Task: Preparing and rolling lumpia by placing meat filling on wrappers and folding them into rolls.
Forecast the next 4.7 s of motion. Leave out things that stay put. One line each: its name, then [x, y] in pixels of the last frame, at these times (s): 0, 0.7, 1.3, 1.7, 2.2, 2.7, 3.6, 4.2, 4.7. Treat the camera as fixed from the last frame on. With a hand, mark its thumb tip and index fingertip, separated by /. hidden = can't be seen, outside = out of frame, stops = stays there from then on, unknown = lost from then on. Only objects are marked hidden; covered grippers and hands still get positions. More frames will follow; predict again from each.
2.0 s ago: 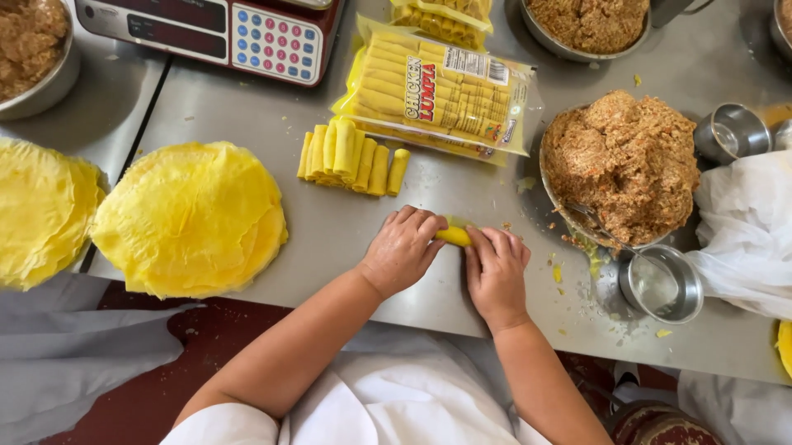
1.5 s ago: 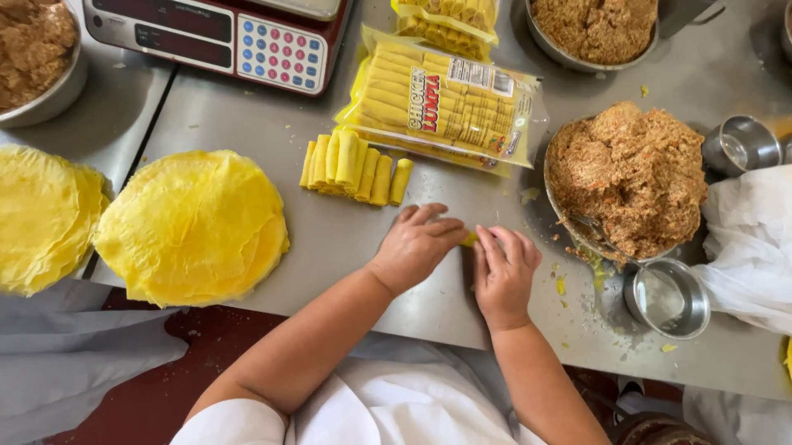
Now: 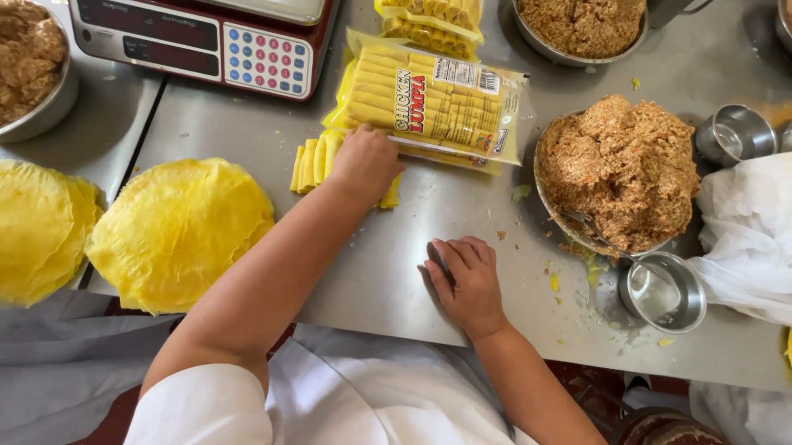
yellow lumpia wrapper: [186, 229] [185, 230] [72, 194] [289, 208] [478, 249] [445, 298] [432, 301] [447, 298] [448, 299]
metal fork: [592, 232] [592, 232] [592, 232] [592, 232] [592, 232] [592, 232] [592, 232] [592, 232] [610, 243]
left hand: [401, 167]/[387, 161] [244, 238]/[236, 227] [14, 211]/[25, 228] [231, 185]/[237, 186] [453, 244]/[449, 233] [402, 301]/[420, 296] [429, 341]/[418, 272] [423, 351]/[427, 306] [407, 344]/[428, 321]
right hand: [427, 263]/[434, 243] [429, 265]/[431, 250] [432, 266]/[433, 252] [434, 268]/[433, 247] [517, 275]/[519, 264] [577, 316]/[577, 301] [429, 288]/[432, 243] [627, 267]/[632, 259] [633, 276]/[616, 250]

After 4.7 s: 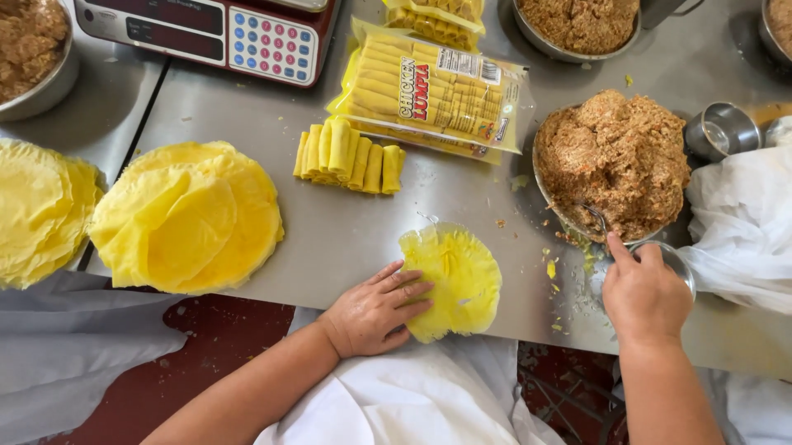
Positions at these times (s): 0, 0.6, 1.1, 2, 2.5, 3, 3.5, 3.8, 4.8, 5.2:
yellow lumpia wrapper: [450, 282] [448, 279] [448, 280] [454, 254] [449, 256] [447, 255] [447, 250] stops
metal fork: [606, 229] [505, 282] [474, 295] [607, 230] stops
left hand: [411, 326]/[431, 304] [415, 309]/[416, 306] [414, 312]/[416, 308] [453, 286]/[453, 260] [426, 272]/[424, 255] [403, 271]/[409, 266] [436, 267]/[435, 257] [445, 279]/[446, 268] [439, 261]/[448, 245] [444, 255]/[445, 240]
right hand: [627, 262]/[612, 237] [528, 308]/[521, 294] [502, 309]/[486, 292] [452, 290]/[462, 261] [473, 277]/[472, 268] [493, 285]/[482, 271] [448, 295]/[440, 272] [450, 289]/[454, 268] [461, 264]/[458, 247] [459, 261]/[460, 243]

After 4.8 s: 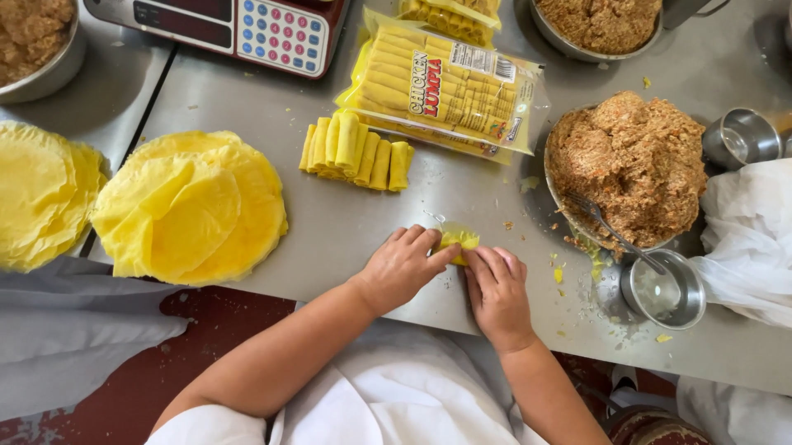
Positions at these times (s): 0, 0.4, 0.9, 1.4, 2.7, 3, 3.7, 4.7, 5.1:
yellow lumpia wrapper: [457, 247] [457, 250] [455, 252] [450, 250] [454, 249] [453, 246] [456, 246] [450, 244] [427, 257]
left hand: [444, 264]/[454, 248] [450, 258]/[451, 243] [445, 262]/[443, 250] [446, 261]/[442, 249] [446, 254]/[443, 243] [446, 249]/[438, 242] [448, 251]/[460, 238] [452, 253]/[449, 232] [430, 259]/[428, 249]
right hand: [466, 268]/[464, 250] [465, 264]/[467, 247] [453, 263]/[460, 244] [454, 265]/[456, 251] [567, 237]/[564, 215] [463, 258]/[464, 242] [467, 254]/[465, 238] [444, 264]/[459, 228] [431, 274]/[435, 240]

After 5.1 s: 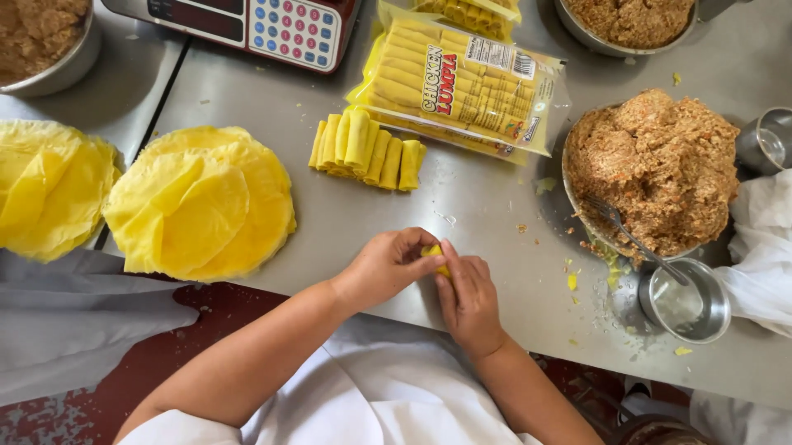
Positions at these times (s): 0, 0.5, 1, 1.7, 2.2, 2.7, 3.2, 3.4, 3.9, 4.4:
yellow lumpia wrapper: [437, 260] [398, 163] stops
yellow lumpia wrapper: [198, 201] [198, 201] [198, 201] [124, 194] [449, 330] [466, 263] [463, 278] [463, 277] [452, 277] [460, 278]
left hand: [440, 261]/[438, 251] [419, 145]/[406, 136] [274, 83]/[279, 62] [101, 199]/[97, 199] [476, 299]/[474, 285] [423, 290]/[440, 282] [431, 281]/[442, 275] [442, 287]/[441, 259] [429, 313]/[426, 248] [413, 314]/[421, 308]
right hand: [440, 277]/[446, 242] [435, 277]/[441, 239] [435, 277]/[439, 243] [430, 278]/[433, 250] [452, 300]/[466, 290] [510, 321]/[496, 299] [646, 305]/[660, 296] [563, 275]/[574, 252] [439, 273]/[468, 222] [652, 271]/[662, 259]

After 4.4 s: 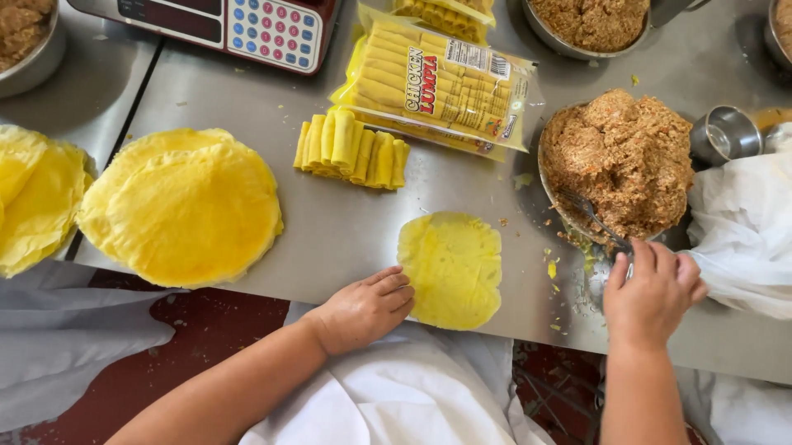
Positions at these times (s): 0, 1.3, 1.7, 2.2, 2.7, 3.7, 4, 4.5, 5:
yellow lumpia wrapper: [450, 269] [453, 269] [455, 271] [453, 272] [468, 253] [455, 248] [453, 249] [459, 246] [462, 246]
metal fork: [615, 236] [617, 236] [531, 282] [607, 238] stops
left hand: [407, 307]/[415, 301] [417, 293]/[417, 296] [418, 294]/[419, 297] [417, 302]/[420, 295] [449, 257]/[442, 248] [429, 273]/[424, 270] [418, 265]/[424, 264] [450, 268]/[451, 257] [449, 266]/[451, 256]
right hand: [625, 254]/[634, 242] [627, 245]/[620, 236] [547, 307]/[543, 297] [630, 253]/[616, 239] [518, 262]/[521, 250] [480, 285]/[482, 267] [492, 281]/[481, 269] [461, 293]/[452, 274] [458, 284]/[468, 243]

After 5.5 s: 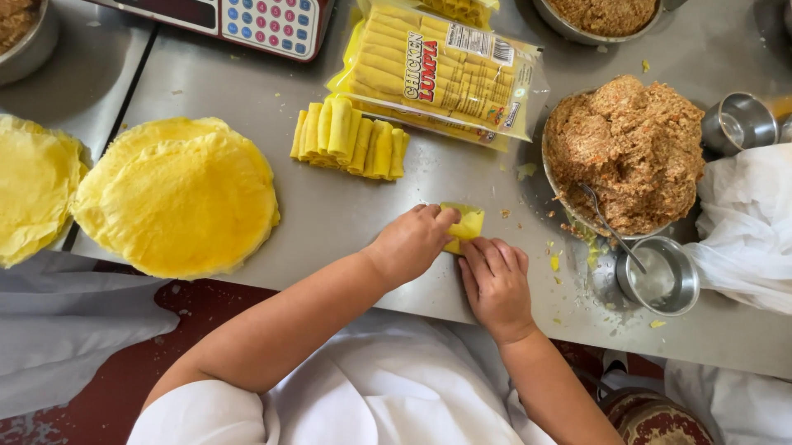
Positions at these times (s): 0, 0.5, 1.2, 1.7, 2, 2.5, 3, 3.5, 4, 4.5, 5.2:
yellow lumpia wrapper: [463, 227] [464, 223] [446, 264] [440, 291] [443, 287] [439, 271] [412, 248] [370, 160] [368, 142] stops
yellow lumpia wrapper: hidden hidden hidden hidden hidden [175, 198] [175, 198] [175, 198] [175, 198] [175, 198] [203, 195]
left hand: [455, 237]/[449, 224] [453, 221]/[454, 220] [436, 257]/[431, 253] [427, 299]/[435, 291] [428, 289]/[431, 279] [433, 270]/[429, 256] [415, 223]/[408, 221] [387, 144]/[372, 130] [333, 74]/[333, 50] [256, 263]/[238, 223] [175, 211]/[179, 211]
right hand: [460, 260]/[462, 245] [481, 238]/[472, 225] [462, 270]/[458, 264] [450, 309]/[449, 290] [451, 300]/[451, 277] [449, 287]/[453, 267] [443, 288]/[446, 262] [445, 285]/[449, 264] [449, 284]/[448, 265] [445, 285]/[443, 268] [441, 285]/[440, 272]

